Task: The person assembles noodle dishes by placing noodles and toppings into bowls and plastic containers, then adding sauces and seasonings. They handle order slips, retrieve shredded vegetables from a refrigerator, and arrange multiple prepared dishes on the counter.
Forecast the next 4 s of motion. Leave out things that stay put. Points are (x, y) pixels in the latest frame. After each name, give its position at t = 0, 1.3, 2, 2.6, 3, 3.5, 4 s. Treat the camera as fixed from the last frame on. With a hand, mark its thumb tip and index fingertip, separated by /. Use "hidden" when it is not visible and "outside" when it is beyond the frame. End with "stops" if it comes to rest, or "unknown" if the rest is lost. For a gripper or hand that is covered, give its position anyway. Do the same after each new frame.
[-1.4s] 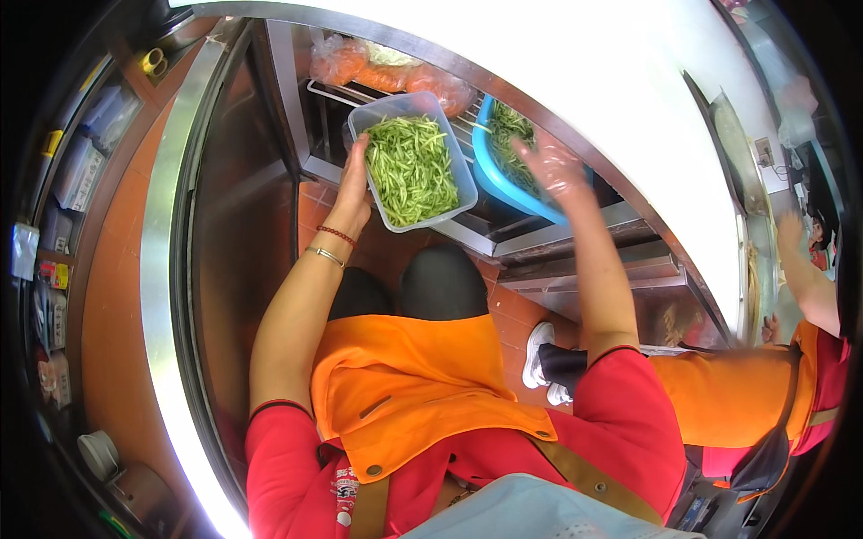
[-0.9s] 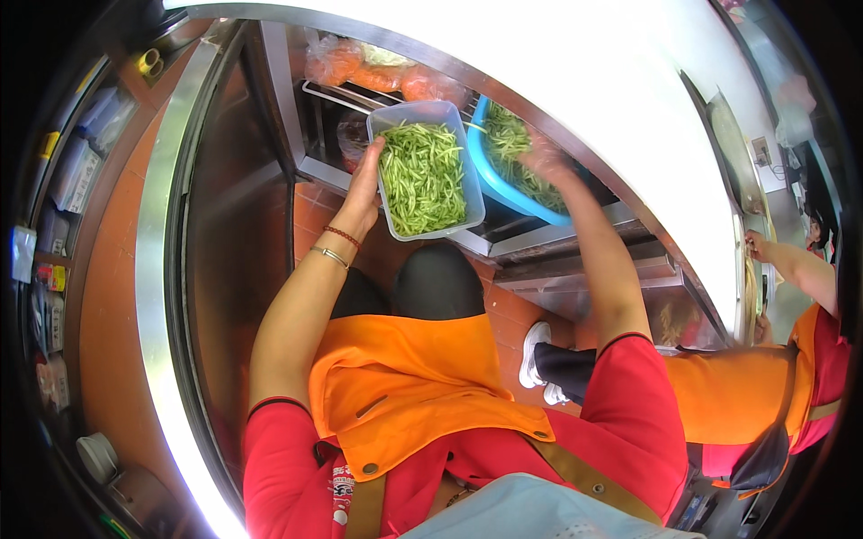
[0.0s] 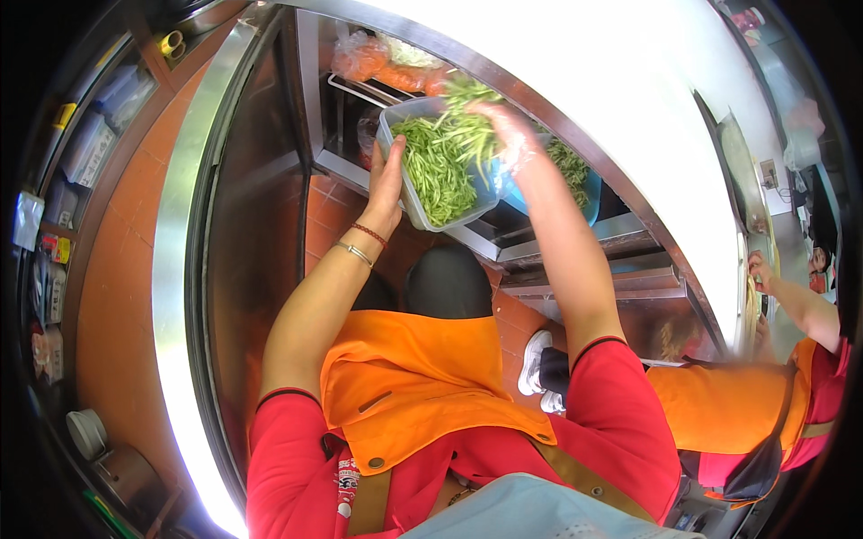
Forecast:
clear tub of shredded cucumber: (438, 164) (426, 184) (405, 313) outside hidden hidden hidden
stainless steel refrigerator door: (240, 243) (240, 243) (240, 243) (245, 233) (310, 268) outside outside
left hand: (401, 137)/(395, 133) (385, 161)/(392, 153) (338, 319)/(348, 297) unknown
right hand: (463, 108)/(462, 107) (483, 167)/(491, 138) (472, 273)/(452, 239) (241, 447)/(235, 404) (322, 415)/(352, 377) unknown

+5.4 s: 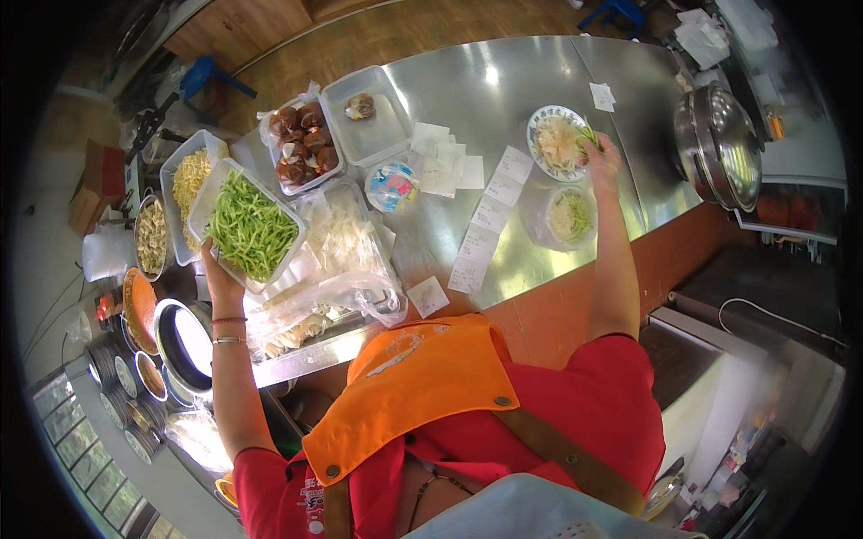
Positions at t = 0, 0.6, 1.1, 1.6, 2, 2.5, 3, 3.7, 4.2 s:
clear tub of shredded cucumber: (248, 225) (254, 182) (259, 170) (274, 176) (258, 166) (246, 176) stops
pinch of shredded cucumber: (589, 136) (561, 138) stops
clear tub of braised meat: (302, 143) (302, 143) (311, 136) (338, 131) (327, 135) (291, 149) stops
clear tub with one piece of meat: (365, 115) (365, 115) (371, 107) (386, 94) (364, 115) stops
metal sauce ladle: hidden hidden hidden (206, 377) (206, 377) (208, 377) (224, 368) stops
left hand: (213, 235)/(236, 220) (216, 176)/(229, 177) (225, 165)/(238, 166) (245, 162)/(246, 169) (255, 173)/(235, 162) (186, 372)/(186, 366) (140, 373)/(145, 376) (140, 378)/(144, 376) (117, 384)/(117, 387)
right hand: (584, 143)/(583, 139) (554, 136)/(556, 127) (346, 143)/(364, 133) (374, 129)/(380, 116) (358, 139)/(365, 127) (303, 154)/(305, 138) (241, 230)/(246, 222) (164, 238)/(159, 218) (177, 233)/(169, 218)

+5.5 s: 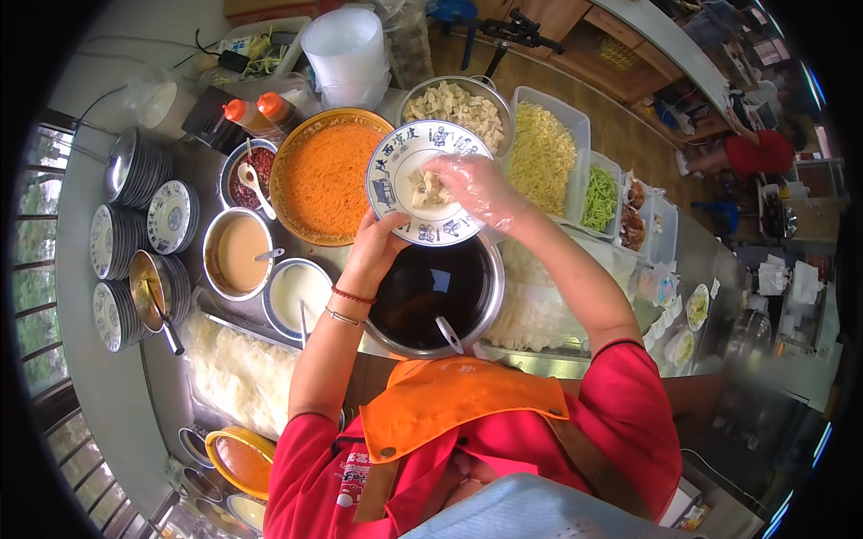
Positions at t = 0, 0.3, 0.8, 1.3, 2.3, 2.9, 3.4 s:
blue-and-white patterned bowl: (430, 183) (423, 189) (397, 222) (425, 248) (533, 293) (537, 325) (527, 339)
handful of gluten cubes: (429, 189) (421, 189) (394, 224) (416, 247) (514, 279) hidden hidden
handful of bean sprouts: hidden hidden hidden (529, 178) (547, 270) (518, 308) (506, 324)
left hand: (406, 215)/(408, 196) (396, 222)/(398, 202) (366, 266)/(366, 239) (386, 289)/(384, 262) (485, 305)/(490, 281) (481, 337)/(487, 311) (474, 356)/(472, 322)
right hand: (446, 177)/(432, 167) (470, 115)/(459, 111) (522, 191)/(523, 174) (517, 185)/(519, 174) (548, 272)/(542, 251) (544, 329)/(552, 336) (542, 315)/(542, 313)

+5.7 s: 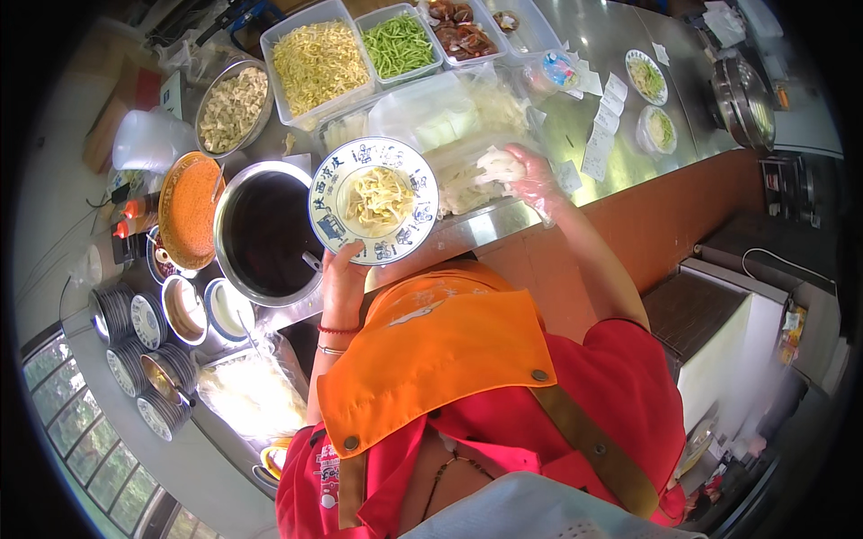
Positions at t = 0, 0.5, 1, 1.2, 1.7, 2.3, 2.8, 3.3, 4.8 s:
blue-and-white patterned bowl: (374, 201) (407, 177) (427, 172) (430, 173) (390, 184) (385, 188) (385, 188) (377, 186) (377, 186)
handful of bean sprouts: (379, 197) (411, 175) hidden hidden hidden hidden hidden hidden hidden
handful of wide white noodles: (496, 166) (522, 131) (425, 166) (414, 171) (395, 179) (392, 183) (391, 182) (384, 180) (381, 179)
left hand: (357, 245)/(352, 216) (389, 221)/(388, 195) (408, 215)/(408, 187) (406, 218)/(407, 187) (372, 233)/(372, 198) (367, 238)/(366, 203) (365, 237)/(365, 200) (358, 237)/(355, 199) (360, 232)/(357, 201)
right hand: (505, 173)/(497, 146) (528, 141)/(521, 89) (435, 188)/(432, 136) (423, 192)/(420, 141) (456, 196)/(469, 187) (455, 178)/(459, 175) (473, 184)/(473, 178) (487, 165)/(476, 153) (507, 163)/(506, 150)

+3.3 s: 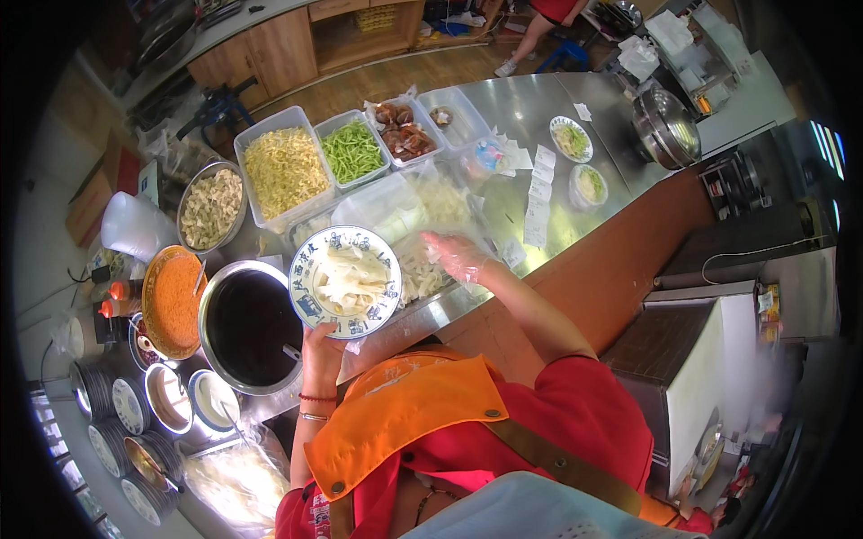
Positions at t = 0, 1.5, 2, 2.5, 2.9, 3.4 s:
small bunch of white noodles: hidden (439, 242) (430, 265) (411, 270) (406, 272) (405, 275)
right hand: (438, 253)/(428, 244) (454, 248)/(452, 237) (431, 269)/(432, 264) (418, 271)/(415, 264) (410, 273)/(408, 268) (410, 273)/(410, 271)

